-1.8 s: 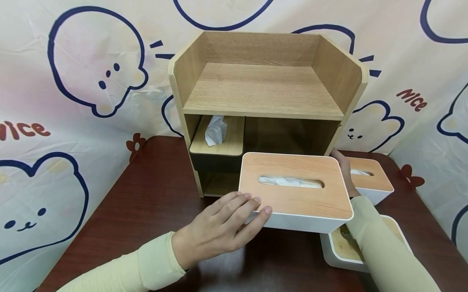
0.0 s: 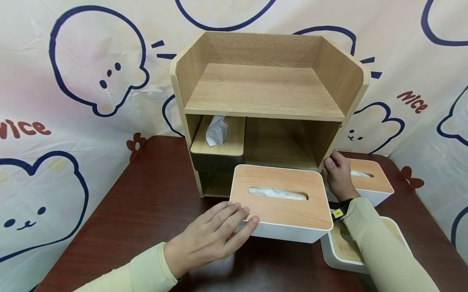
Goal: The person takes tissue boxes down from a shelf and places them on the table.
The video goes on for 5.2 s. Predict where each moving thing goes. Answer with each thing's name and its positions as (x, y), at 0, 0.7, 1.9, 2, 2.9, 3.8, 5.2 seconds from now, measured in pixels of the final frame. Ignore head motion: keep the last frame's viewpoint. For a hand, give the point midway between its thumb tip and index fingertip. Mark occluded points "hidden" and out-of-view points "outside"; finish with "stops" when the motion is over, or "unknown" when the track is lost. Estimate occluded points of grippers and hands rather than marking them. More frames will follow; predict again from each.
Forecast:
white tissue box with wooden lid: (279, 201) (275, 205) (267, 211) (267, 212) (265, 216) (269, 222) (270, 225)
left hand: (244, 223) (239, 225) (233, 230) (232, 231) (231, 234) (238, 239) (240, 240)

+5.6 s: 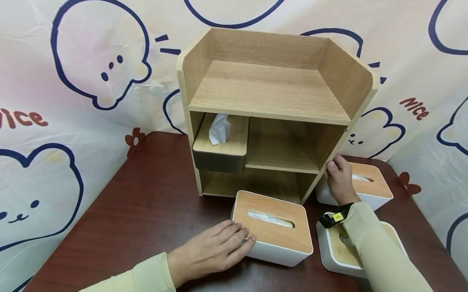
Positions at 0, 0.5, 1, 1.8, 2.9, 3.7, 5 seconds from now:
white tissue box with wooden lid: (271, 226) (271, 226) (268, 226) (270, 228) (269, 229) (271, 230) (268, 236)

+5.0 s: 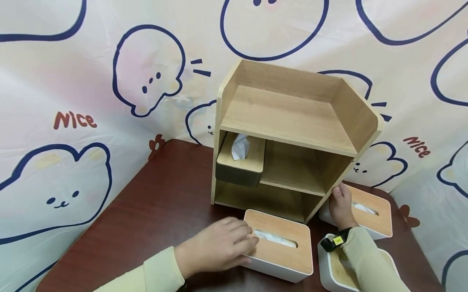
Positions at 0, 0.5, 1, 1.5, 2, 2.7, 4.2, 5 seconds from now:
left hand: (250, 248) (235, 215) (230, 191) (234, 178) (246, 179) (254, 178) (254, 168) (259, 177)

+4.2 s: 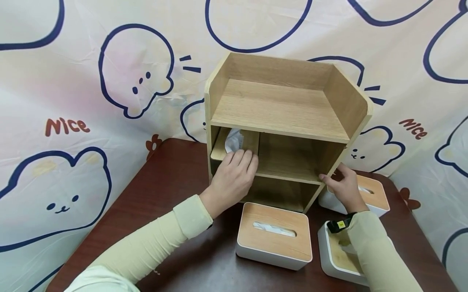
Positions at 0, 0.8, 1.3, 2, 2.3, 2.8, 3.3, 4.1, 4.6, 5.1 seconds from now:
dark green tissue box with bamboo lid: (235, 149) (242, 151) (244, 150) (250, 151) (255, 152) (261, 155) (260, 158) (259, 158) (257, 158) (261, 159)
left hand: (248, 162) (253, 170) (250, 170) (250, 173) (250, 174) (247, 176) (243, 179) (248, 177) stops

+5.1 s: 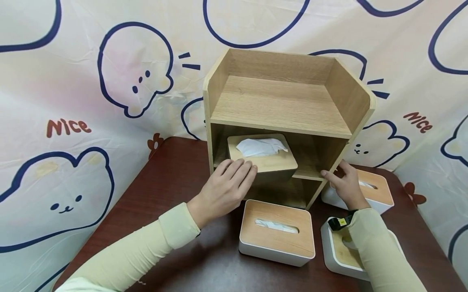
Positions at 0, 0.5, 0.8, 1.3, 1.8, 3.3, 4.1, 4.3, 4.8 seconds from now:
dark green tissue box with bamboo lid: (262, 157) (265, 157) (263, 157) (260, 160) (256, 166) (244, 173) (233, 178) (230, 179) (226, 179)
left hand: (246, 172) (243, 172) (240, 171) (238, 174) (231, 178) (219, 188) (206, 194) (204, 194) (199, 196)

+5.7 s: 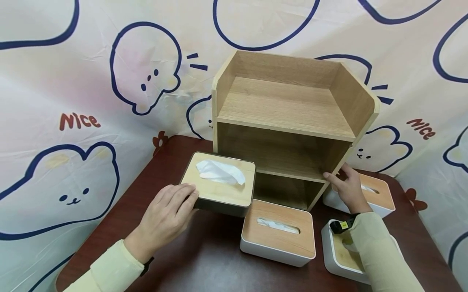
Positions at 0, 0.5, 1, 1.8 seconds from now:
dark green tissue box with bamboo lid: (219, 182) (211, 186) (206, 190) (202, 195)
left hand: (192, 198) (184, 202) (180, 208) (175, 213)

